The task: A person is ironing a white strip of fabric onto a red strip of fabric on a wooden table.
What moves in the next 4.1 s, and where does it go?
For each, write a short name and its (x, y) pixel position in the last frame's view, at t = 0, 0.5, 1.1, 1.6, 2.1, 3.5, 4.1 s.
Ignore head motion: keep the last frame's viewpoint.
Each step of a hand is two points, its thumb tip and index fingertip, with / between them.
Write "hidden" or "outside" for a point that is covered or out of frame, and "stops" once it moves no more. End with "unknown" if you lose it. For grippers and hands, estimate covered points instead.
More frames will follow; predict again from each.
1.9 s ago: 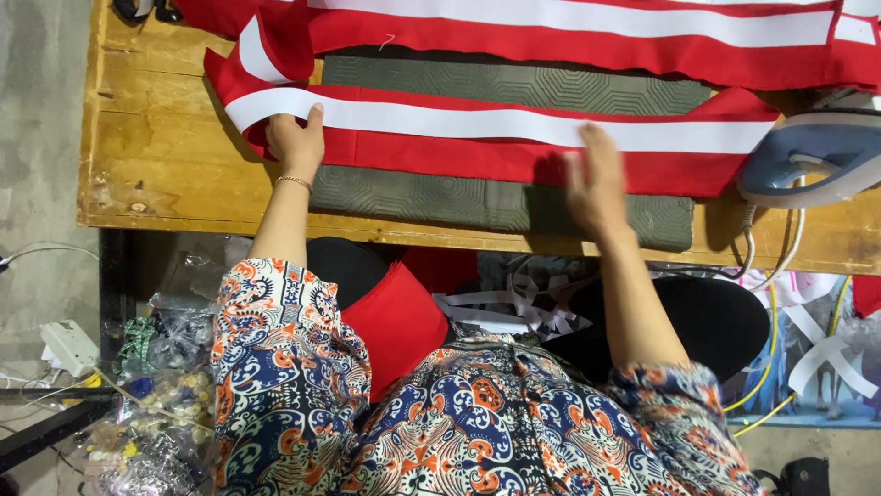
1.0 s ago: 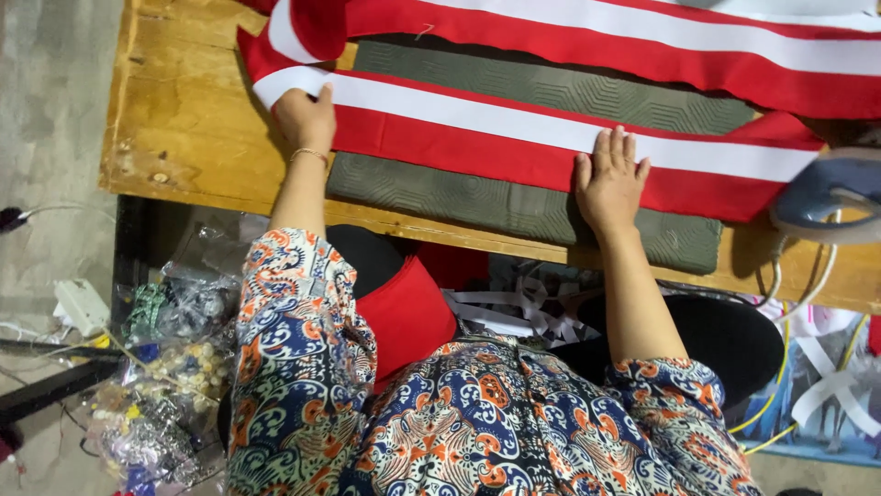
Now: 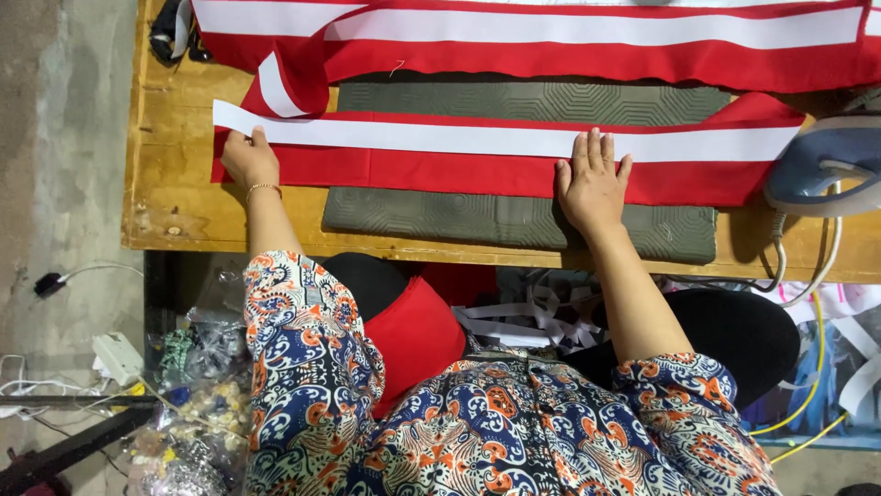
blue and white iron: (830, 167) (830, 167) (830, 167) (830, 167) (830, 167) (871, 57) (575, 124)
white fabric strip: (502, 141) (502, 141) (499, 135) (496, 123) stops
left hand: (256, 130)/(253, 135) (250, 127)/(242, 129) (380, 101)/(374, 96) (521, 166)/(503, 134) (500, 157)/(479, 125) (478, 138)/(452, 114) (432, 131)/(409, 117)
right hand: (559, 163)/(580, 137) (562, 164)/(584, 137) (554, 156)/(577, 128) (534, 160)/(554, 133) (516, 161)/(541, 128) (860, 23)/outside (558, 123)/(592, 93)

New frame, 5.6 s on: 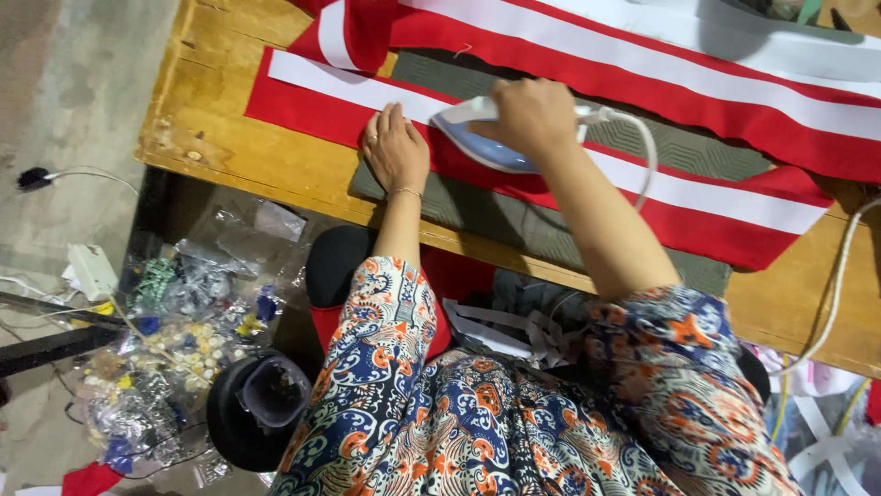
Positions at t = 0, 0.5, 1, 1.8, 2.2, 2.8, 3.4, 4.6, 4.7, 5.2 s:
blue and white iron: (498, 135) (551, 147) (640, 175) (624, 169) (562, 160) (510, 138) (606, 175) (619, 180) (571, 168) (482, 129)
left hand: (406, 123)/(401, 105) (428, 109)/(397, 89) (428, 110)/(414, 85) (419, 111)/(411, 90) (411, 122)/(401, 105) (397, 121)/(384, 102) (407, 116)/(395, 103) (400, 116)/(396, 112) (399, 119)/(395, 110) (389, 124)/(383, 102)
right hand: (468, 127)/(508, 107) (520, 131)/(564, 117) (611, 160)/(658, 149) (596, 156)/(634, 137) (535, 150)/(574, 132) (479, 134)/(515, 112) (577, 164)/(616, 147) (590, 166)/(630, 148) (549, 159)/(583, 137) (446, 124)/(477, 105)

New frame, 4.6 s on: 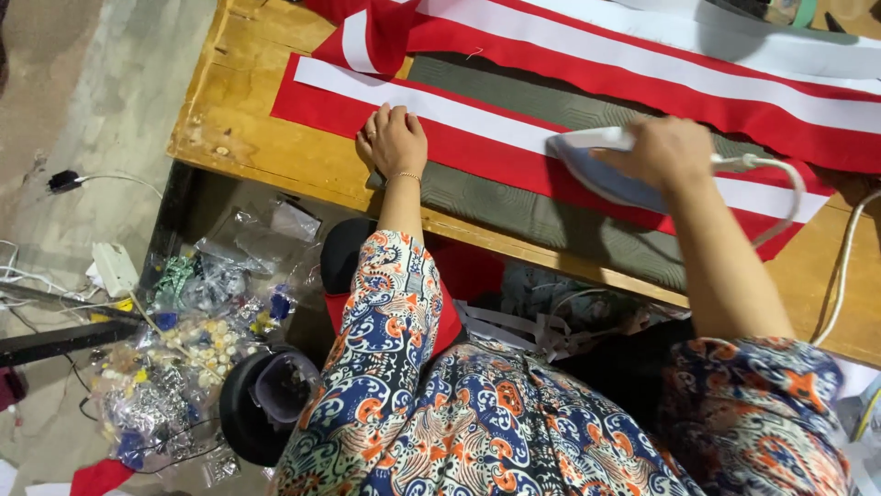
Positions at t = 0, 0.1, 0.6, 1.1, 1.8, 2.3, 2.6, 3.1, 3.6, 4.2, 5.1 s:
blue and white iron: (622, 168) (576, 156) (485, 124) (667, 172) (497, 114) (659, 166) (576, 145) (494, 112) (665, 153) (538, 129) (670, 163)
left hand: (411, 115)/(407, 112) (410, 118)/(407, 110) (401, 121)/(396, 101) (422, 111)/(409, 93) (419, 124)/(420, 111) (423, 120)/(420, 107) (418, 121)/(417, 107) (418, 121)/(419, 105) (442, 121)/(430, 107) (426, 117)/(424, 101) (432, 118)/(431, 101)
right hand: (594, 157)/(633, 141) (555, 151)/(587, 130) (455, 119)/(485, 101) (637, 159)/(688, 146) (466, 109)/(495, 93) (631, 160)/(667, 139) (553, 141)/(586, 123) (460, 100)/(493, 81) (634, 136)/(676, 132) (502, 125)/(539, 108) (638, 151)/(684, 133)

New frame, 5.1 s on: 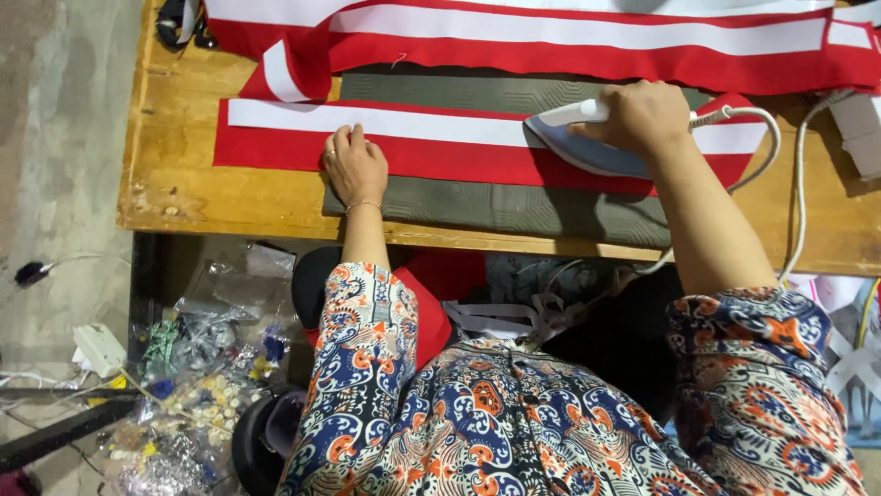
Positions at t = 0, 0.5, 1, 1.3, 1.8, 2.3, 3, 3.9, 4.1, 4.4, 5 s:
blue and white iron: (602, 138) (419, 120) (484, 121) (585, 135) (445, 133) (494, 126) (463, 138) (597, 134) (533, 131) (425, 121) (560, 123)
left hand: (366, 142)/(360, 125) (353, 146)/(349, 130) (351, 139)/(344, 122) (354, 140)/(348, 125) (351, 145)/(346, 127) (358, 131)/(345, 118) (341, 146)/(335, 124) (374, 137)/(362, 119) (359, 136)/(349, 120) (344, 142)/(331, 120) (359, 135)/(355, 120)
right hand: (569, 133)/(608, 105) (384, 117)/(419, 95) (450, 115)/(487, 98) (549, 135)/(585, 106) (410, 130)/(445, 110) (459, 117)/(495, 102) (431, 139)/(463, 114) (572, 131)/(607, 106) (509, 129)/(540, 103) (392, 125)/(421, 98) (535, 117)/(565, 92)

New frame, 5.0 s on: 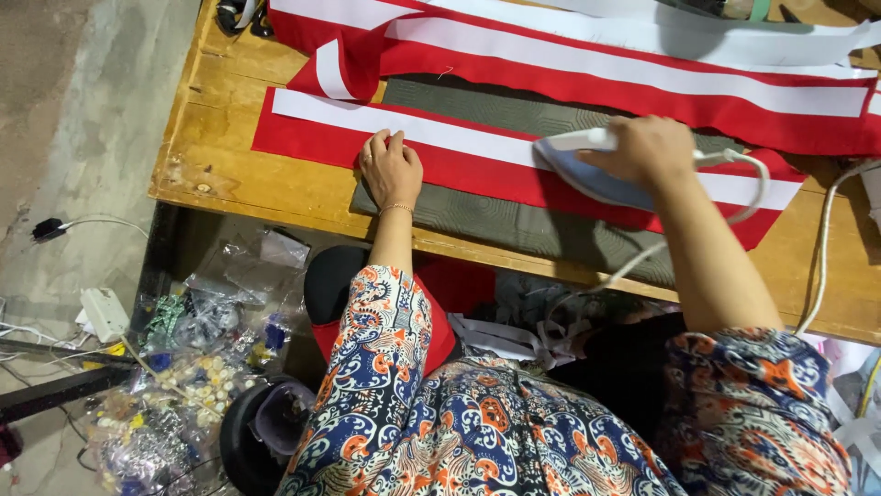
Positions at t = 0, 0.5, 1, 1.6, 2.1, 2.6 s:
blue and white iron: (606, 167) (520, 150) (509, 147) (585, 163) (461, 140) (592, 165)
right hand: (582, 158)/(614, 138) (493, 149)/(524, 126) (478, 143)/(509, 124) (560, 159)/(592, 138) (427, 139)/(457, 117) (561, 157)/(601, 141)

